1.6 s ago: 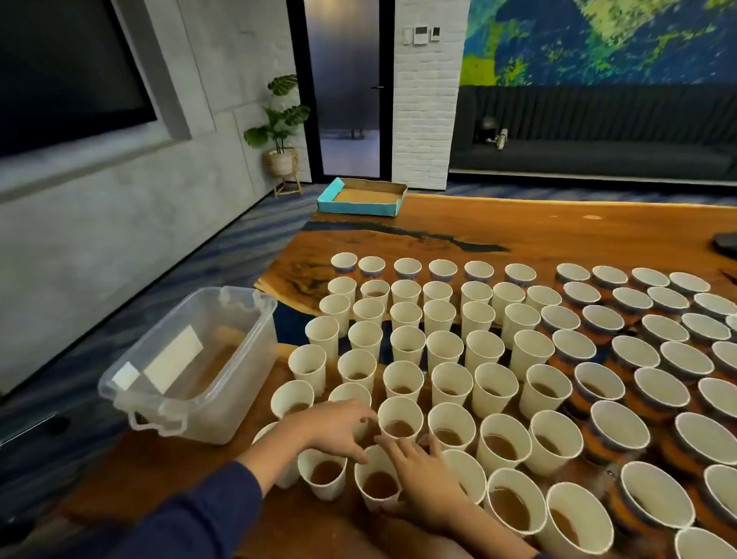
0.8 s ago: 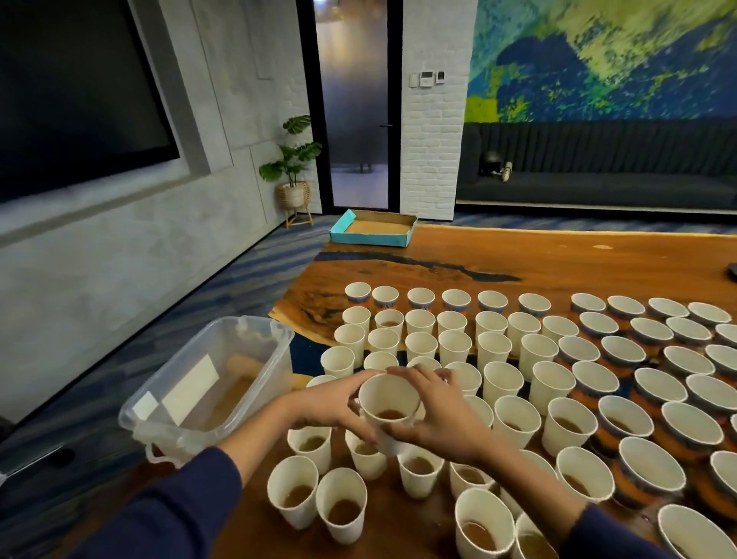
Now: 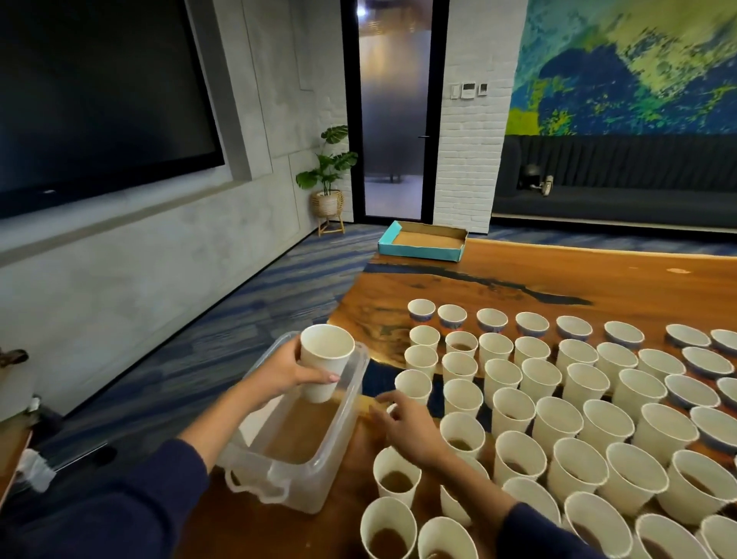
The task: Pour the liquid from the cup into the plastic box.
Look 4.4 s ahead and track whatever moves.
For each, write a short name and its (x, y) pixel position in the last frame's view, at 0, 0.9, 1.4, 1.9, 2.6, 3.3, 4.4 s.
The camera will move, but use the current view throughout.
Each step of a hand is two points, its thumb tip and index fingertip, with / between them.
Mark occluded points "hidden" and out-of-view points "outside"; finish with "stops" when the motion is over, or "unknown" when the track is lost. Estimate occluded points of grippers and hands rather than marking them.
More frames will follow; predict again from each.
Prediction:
white paper cup: (324, 361) (307, 374) (312, 376) (315, 370) (320, 377) (332, 365) (515, 530)
white paper cup: (447, 542) (447, 542) (447, 542) (447, 542) (447, 542) (447, 542) outside
clear plastic box: (299, 423) (314, 412) stops
left hand: (341, 383)/(330, 341) (300, 398)/(312, 351) (302, 387)/(323, 349) (301, 370)/(329, 343) (303, 373)/(340, 365) (332, 384)/(345, 334) outside/(466, 481)
right hand: (371, 404)/(372, 396) (359, 409)/(363, 411) (359, 407)/(367, 409) (359, 407)/(365, 412) (360, 407)/(365, 412) (373, 414)/(383, 409) outside/(510, 468)

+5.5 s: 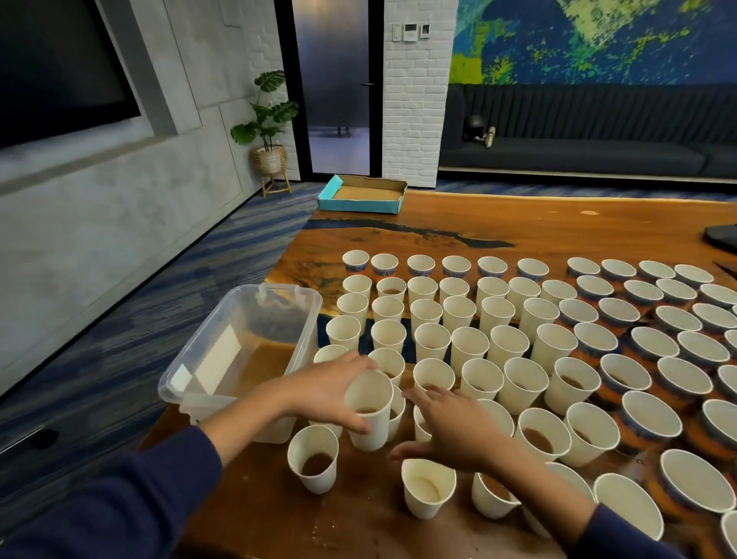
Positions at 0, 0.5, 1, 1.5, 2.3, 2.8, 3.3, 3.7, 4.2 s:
white paper cup: (368, 409) (340, 322) (242, 319) (217, 321) (224, 325) (229, 329) (228, 329) (255, 317) (332, 337)
left hand: (377, 425)/(385, 361) (361, 337)/(343, 282) (265, 328)/(242, 285) (227, 343)/(224, 297) (225, 340)/(246, 297) (223, 336)/(252, 307) (221, 335)/(255, 311) (272, 341)/(264, 294) (347, 364)/(330, 304)
right hand: (387, 448)/(398, 386) (331, 365)/(341, 326) (287, 383)/(277, 352) (295, 393)/(276, 356) (301, 392)/(277, 355) (300, 394)/(276, 353) (301, 392)/(276, 352) (287, 370)/(295, 322) (306, 353)/(330, 308)

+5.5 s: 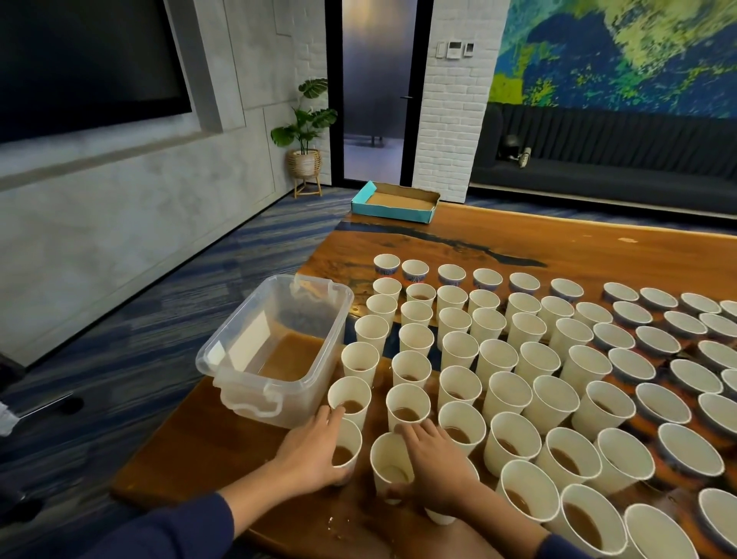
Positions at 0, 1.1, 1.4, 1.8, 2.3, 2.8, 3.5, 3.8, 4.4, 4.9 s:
white paper cup: (342, 451) (296, 327) (259, 309) (249, 303) (252, 309) (255, 308) (261, 305) (259, 309) (261, 309) (263, 315)
left hand: (357, 464)/(346, 397) (316, 330)/(292, 290) (282, 318)/(257, 277) (268, 321)/(258, 276) (264, 325)/(273, 277) (262, 323)/(280, 280) (241, 327)/(277, 309) (239, 332)/(274, 313) (233, 337)/(268, 314) (273, 330)/(279, 281)
right hand: (376, 488)/(389, 419) (301, 368)/(320, 327) (312, 336)/(340, 326) (312, 342)/(332, 317) stops

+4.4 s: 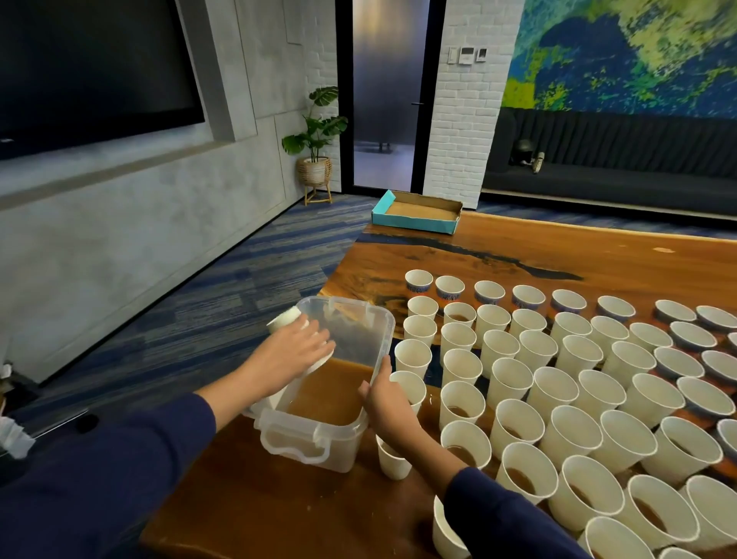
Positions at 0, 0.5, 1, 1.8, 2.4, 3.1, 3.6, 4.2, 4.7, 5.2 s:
white paper cup: (301, 339) (304, 347) (356, 344) (405, 493) (399, 513) stops
white paper cup: (394, 458) (394, 458) (394, 458) (394, 458) (394, 458) (421, 452) (435, 388) (347, 342) (310, 336) (300, 324)
left hand: (272, 371)/(309, 345) (316, 363)/(321, 309) (381, 359)/(359, 310) (400, 410)/(422, 382) (401, 448)/(416, 405) (415, 457)/(422, 406) (439, 388)/(431, 328) (373, 341)/(347, 302) (331, 355)/(318, 304) (316, 342)/(316, 296)
right hand: (362, 380)/(384, 348) (363, 375)/(383, 346) (373, 317)/(381, 301) (403, 519)/(403, 437) (390, 542)/(394, 450) (436, 459)/(443, 400) (402, 415)/(416, 373) (351, 387)/(387, 341) (361, 391)/(380, 362) (359, 393)/(380, 363)

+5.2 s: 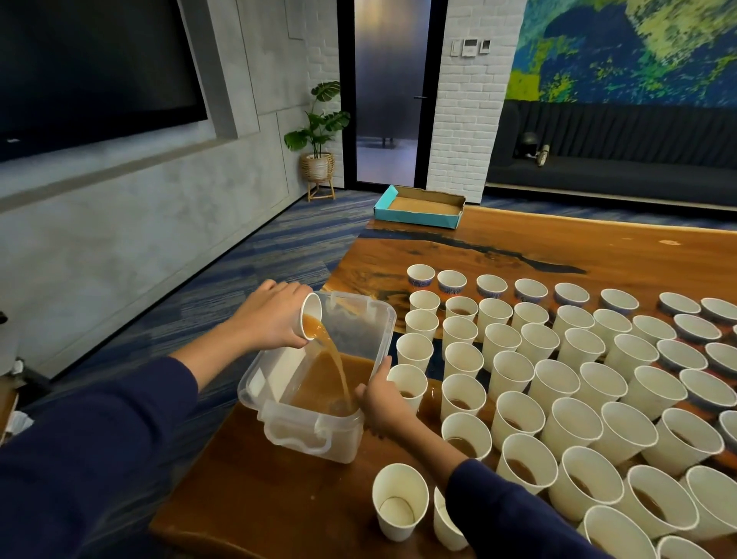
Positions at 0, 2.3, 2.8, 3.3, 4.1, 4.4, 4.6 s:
white paper cup: (301, 317) (303, 326) (375, 318) (428, 402) (413, 435) (408, 439) (408, 439)
white paper cup: (465, 439) (465, 439) (465, 439) (474, 447) (477, 447) (482, 420) (468, 384)
left hand: (318, 336)/(317, 291) (302, 351)/(331, 321) (395, 344)/(388, 285) (437, 421)/(447, 361) (418, 444)/(425, 391) (444, 432)/(439, 369) (469, 416)/(448, 356)
right hand: (360, 385)/(381, 356) (361, 384)/(384, 354) (399, 381)/(408, 350) (442, 434)/(468, 388) (445, 442)/(462, 389) (443, 403)/(459, 349) (431, 372)/(447, 315)

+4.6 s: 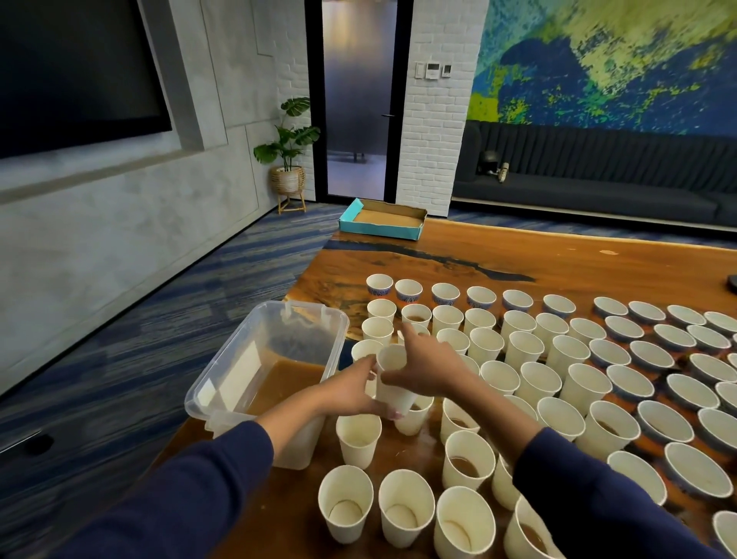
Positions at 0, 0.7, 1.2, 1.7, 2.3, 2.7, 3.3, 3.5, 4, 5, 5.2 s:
white paper cup: (395, 379) (294, 333) (261, 349) (261, 354) (260, 351) (259, 347) (261, 345) (263, 346) stops
left hand: (409, 414)/(393, 359) (312, 358)/(296, 315) (271, 370)/(258, 324) (262, 372)/(265, 327) (260, 369)/(267, 325) (256, 362)/(267, 322) (252, 358)/(275, 318) (249, 359)/(276, 322) (222, 368)/(267, 336) (222, 372)/(268, 336) (265, 360)/(279, 321)
right hand: (373, 373)/(390, 319) (324, 318)/(341, 313) (316, 379)/(330, 338) (318, 382)/(331, 354) (321, 385)/(334, 345) (321, 386)/(334, 345) (325, 386)/(333, 346) (328, 390)/(331, 346) stops

